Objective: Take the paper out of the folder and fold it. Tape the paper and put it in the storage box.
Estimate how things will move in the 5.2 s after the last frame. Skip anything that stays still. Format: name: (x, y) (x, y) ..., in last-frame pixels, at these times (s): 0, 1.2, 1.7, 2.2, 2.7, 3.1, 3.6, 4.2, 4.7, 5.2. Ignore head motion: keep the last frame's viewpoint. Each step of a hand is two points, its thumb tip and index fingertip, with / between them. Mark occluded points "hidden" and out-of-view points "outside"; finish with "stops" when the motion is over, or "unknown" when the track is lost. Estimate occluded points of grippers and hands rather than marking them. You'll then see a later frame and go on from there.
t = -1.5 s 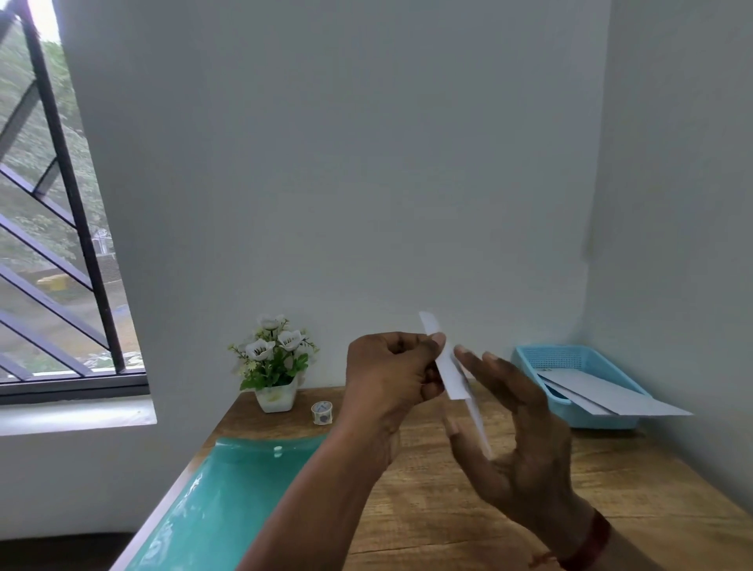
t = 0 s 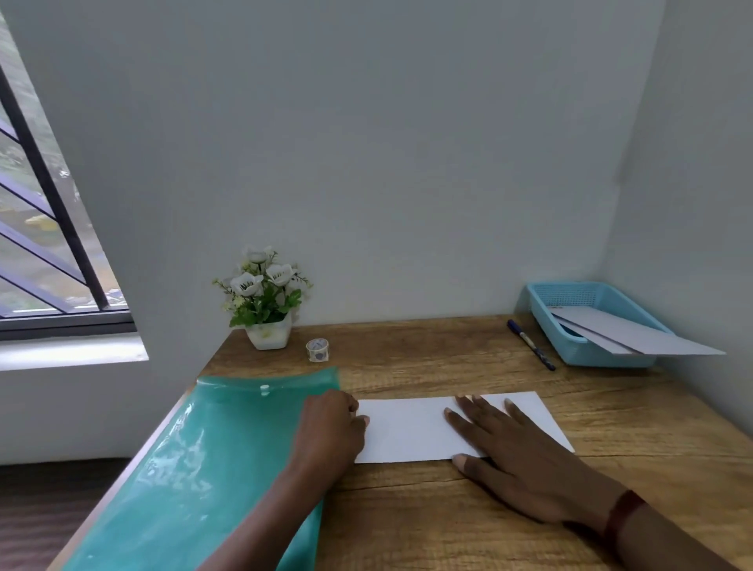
white paper envelope: (453, 427) (433, 427) (436, 439) stops
small roll of sticker tape: (318, 350) (318, 350) (318, 350) (317, 344) (315, 350) (326, 344) (375, 335) (407, 376) (402, 385) (405, 390)
left hand: (366, 412)/(363, 409) (422, 440)/(417, 396) (426, 439)/(418, 392) (309, 344)/(315, 333) (292, 365)/(302, 358) (300, 358)/(301, 342) (365, 365)/(363, 328) (422, 386)/(413, 354) (420, 404)/(411, 380) (426, 410)/(418, 386)
right hand: (460, 459)/(443, 405) (458, 431)/(469, 386) (460, 426)/(476, 382) (373, 371)/(364, 347) (321, 349)/(311, 339) (323, 351)/(320, 350) (377, 339)/(369, 348) (414, 373)/(401, 391) (418, 384)/(416, 365) (423, 389)/(414, 380)

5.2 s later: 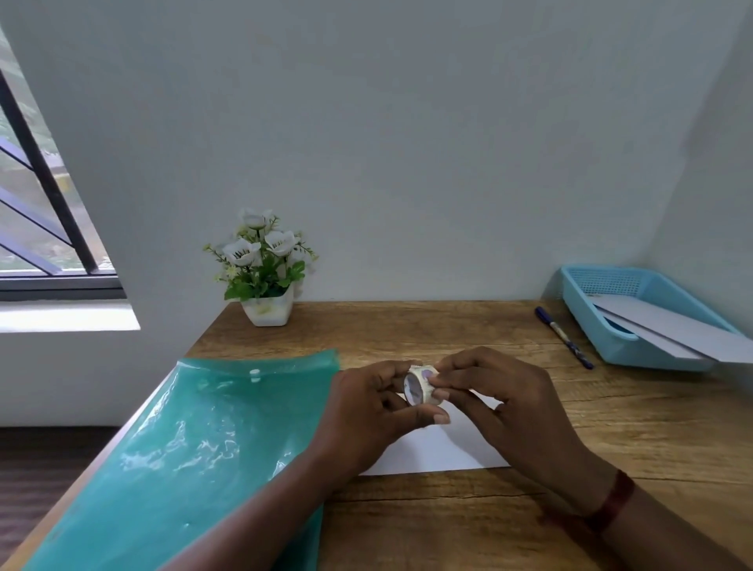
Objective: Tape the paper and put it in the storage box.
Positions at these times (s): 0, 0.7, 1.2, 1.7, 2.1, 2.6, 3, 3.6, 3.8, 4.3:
small roll of sticker tape: (421, 385) (424, 386) (430, 390) (426, 390) (427, 392) (427, 390) (426, 391) (420, 390) (420, 390) (405, 375)
small green stamp sticker: hidden hidden hidden hidden hidden (432, 377) (434, 379) (436, 380) (438, 381) (447, 357)
left hand: (448, 415)/(439, 384) (440, 416)/(429, 362) (452, 411)/(450, 366) (443, 418)/(432, 368) (438, 419)/(433, 373) (446, 418)/(430, 376) (441, 416)/(427, 369) (427, 410)/(424, 368) (426, 411)/(423, 367) (417, 395)/(408, 360)
right hand: (444, 388)/(434, 376) (445, 381)/(438, 370) (444, 383)/(436, 372) (441, 390)/(435, 376) (443, 387)/(436, 379) (446, 381)/(438, 379) (448, 377)/(440, 376) (451, 375)/(444, 371) (452, 373)/(446, 372) (461, 365)/(458, 360)

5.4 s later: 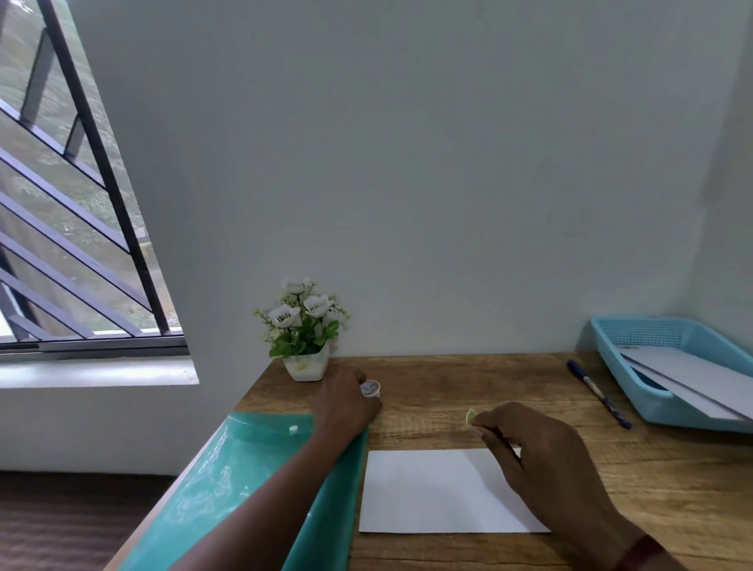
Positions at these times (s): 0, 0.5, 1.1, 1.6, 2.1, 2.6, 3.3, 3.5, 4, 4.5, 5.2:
small green stamp sticker: (471, 417) (485, 403) (556, 436) (545, 444) (570, 442) (578, 459) (575, 465) (576, 457) (572, 452) stops
left hand: (377, 401)/(370, 394) (444, 373)/(441, 392) (536, 436)/(542, 440) (530, 438)/(536, 438) (557, 433)/(560, 431) (559, 453)/(560, 441) (556, 452)/(564, 455) (555, 443)/(560, 454) (551, 439)/(554, 445) stops
right hand: (478, 436)/(474, 426) (490, 425)/(485, 412) (571, 476)/(551, 450) (561, 482)/(549, 461) (580, 442)/(576, 434) (594, 465)/(585, 455) (588, 473)/(575, 466) (590, 469)/(577, 464) (586, 464)/(571, 455) stops

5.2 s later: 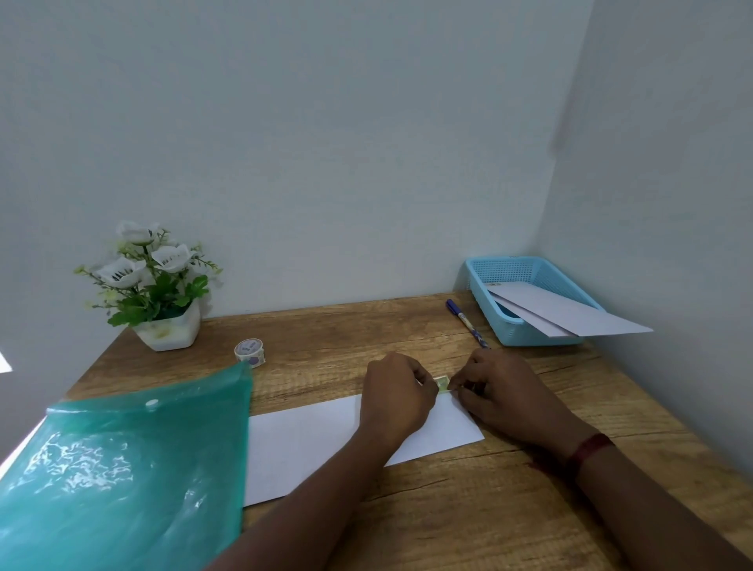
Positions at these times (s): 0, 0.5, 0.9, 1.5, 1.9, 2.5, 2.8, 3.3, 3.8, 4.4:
left hand: (429, 375)/(431, 380) (428, 378)/(428, 383) (431, 381)/(436, 381) (439, 385)/(436, 375) (443, 388)/(434, 371) (434, 408)/(426, 371) stops
right hand: (454, 391)/(443, 385) (456, 392)/(443, 383) (455, 395)/(443, 383) (458, 388)/(446, 384) (453, 382)/(438, 372) (436, 410)/(430, 370) (438, 416)/(432, 371) (434, 413)/(436, 376) (443, 428)/(437, 388) (440, 424)/(429, 392)

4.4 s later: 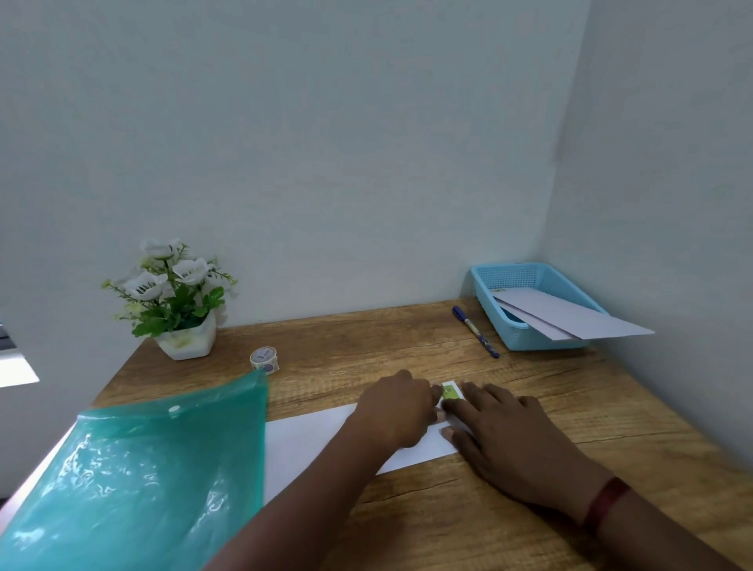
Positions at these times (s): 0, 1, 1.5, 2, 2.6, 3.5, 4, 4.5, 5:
white paper envelope: (341, 426) (398, 432) (404, 445) (376, 446) (377, 431) (544, 294) (583, 290) (567, 298) (562, 304)
small green stamp sticker: (449, 392) (449, 392) (449, 392) (449, 392) (368, 351) (492, 227) (524, 257) (515, 285) (507, 285)
left hand: (444, 406)/(442, 381) (345, 447)/(346, 379) (351, 479)/(335, 405) (352, 461)/(324, 428) (358, 448)/(345, 432) (520, 304)/(508, 302) (570, 300)/(537, 294) (555, 314)/(546, 316) (551, 308)/(547, 322)
right hand: (449, 425)/(439, 396) (475, 401)/(470, 368) (344, 550)/(352, 480) (363, 564)/(368, 494) (433, 495)/(430, 490) (596, 347)/(588, 337) (640, 316)/(635, 318) (626, 300)/(620, 305) (618, 305)/(616, 316)

